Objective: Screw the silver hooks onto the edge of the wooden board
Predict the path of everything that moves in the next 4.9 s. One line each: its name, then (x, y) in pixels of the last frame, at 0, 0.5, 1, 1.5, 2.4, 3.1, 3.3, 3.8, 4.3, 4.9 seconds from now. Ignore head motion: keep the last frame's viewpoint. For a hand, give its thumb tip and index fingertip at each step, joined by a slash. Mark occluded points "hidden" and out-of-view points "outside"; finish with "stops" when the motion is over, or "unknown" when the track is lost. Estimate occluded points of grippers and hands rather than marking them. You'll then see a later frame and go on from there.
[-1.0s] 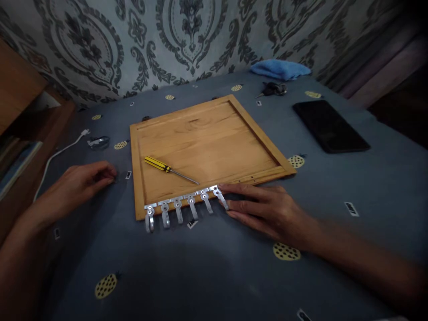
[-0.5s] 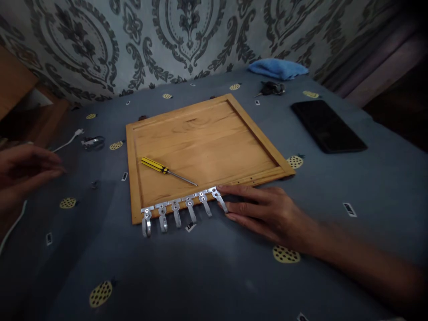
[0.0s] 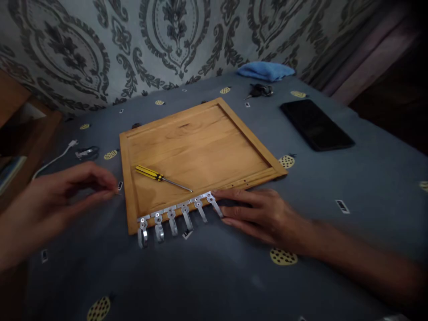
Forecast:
left hand: (124, 190)/(121, 186) (205, 190)/(210, 190) (213, 191)/(218, 191) (213, 193)/(220, 193) (216, 188)/(215, 194) (214, 212)/(217, 186) (215, 212)/(217, 189) (216, 213)/(218, 196) (214, 216)/(214, 198) (215, 218)/(214, 200)
right hand: (227, 217)/(219, 215) (228, 216)/(221, 214) (230, 214)/(224, 215) (230, 213)/(223, 213) (231, 214)/(222, 214) (232, 216)/(218, 214) (232, 216)/(219, 213) (229, 215)/(213, 208) stops

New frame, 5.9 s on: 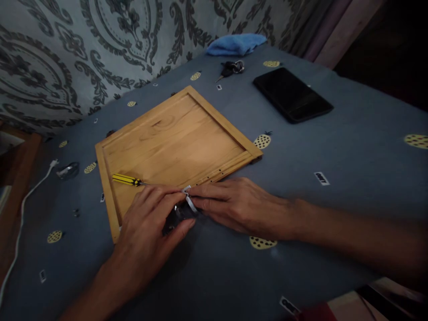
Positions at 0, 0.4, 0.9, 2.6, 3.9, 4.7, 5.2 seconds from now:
yellow and black screwdriver: (134, 181) (134, 181) (134, 181) (112, 177) (132, 197) (152, 182) (151, 180)
left hand: (189, 216)/(190, 198) (188, 214)/(190, 198) (186, 213)/(190, 198) (109, 174)/(101, 167) (131, 192)/(128, 184) (171, 182)/(164, 172) (156, 186)/(156, 151)

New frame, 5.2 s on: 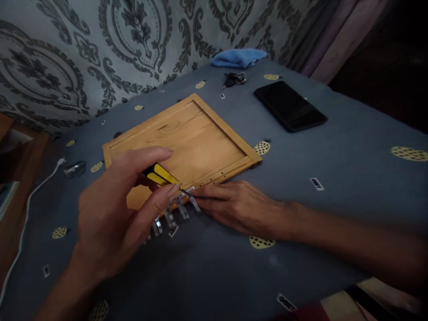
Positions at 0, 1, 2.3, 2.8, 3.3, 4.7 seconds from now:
yellow and black screwdriver: (166, 177) (171, 182) (156, 173) (169, 178) (172, 181) (173, 185)
left hand: (168, 184)/(173, 152) (170, 186)/(165, 160) (157, 178)/(147, 135) (164, 185)/(163, 151) (173, 187)/(175, 154) (174, 186)/(188, 157)

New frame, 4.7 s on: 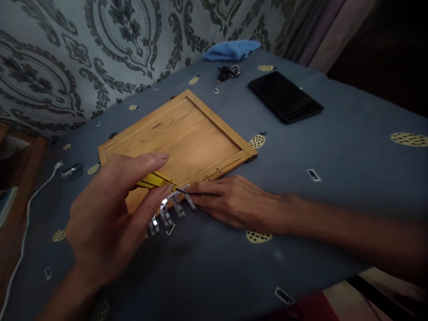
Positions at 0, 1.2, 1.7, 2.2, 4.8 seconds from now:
left hand: (163, 184)/(169, 152) (159, 185)/(160, 151) (158, 183)/(157, 151) (157, 184)/(156, 152) (155, 190)/(153, 156)

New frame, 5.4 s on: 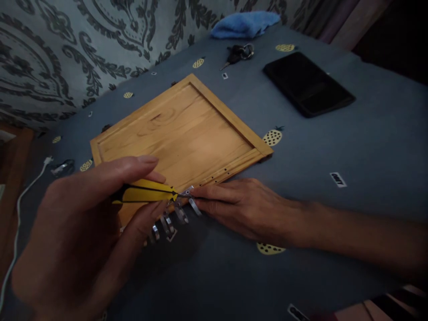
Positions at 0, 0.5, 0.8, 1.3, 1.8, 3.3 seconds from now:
yellow and black screwdriver: (152, 193) (154, 193) (155, 194) (157, 195) (159, 193) (160, 201)

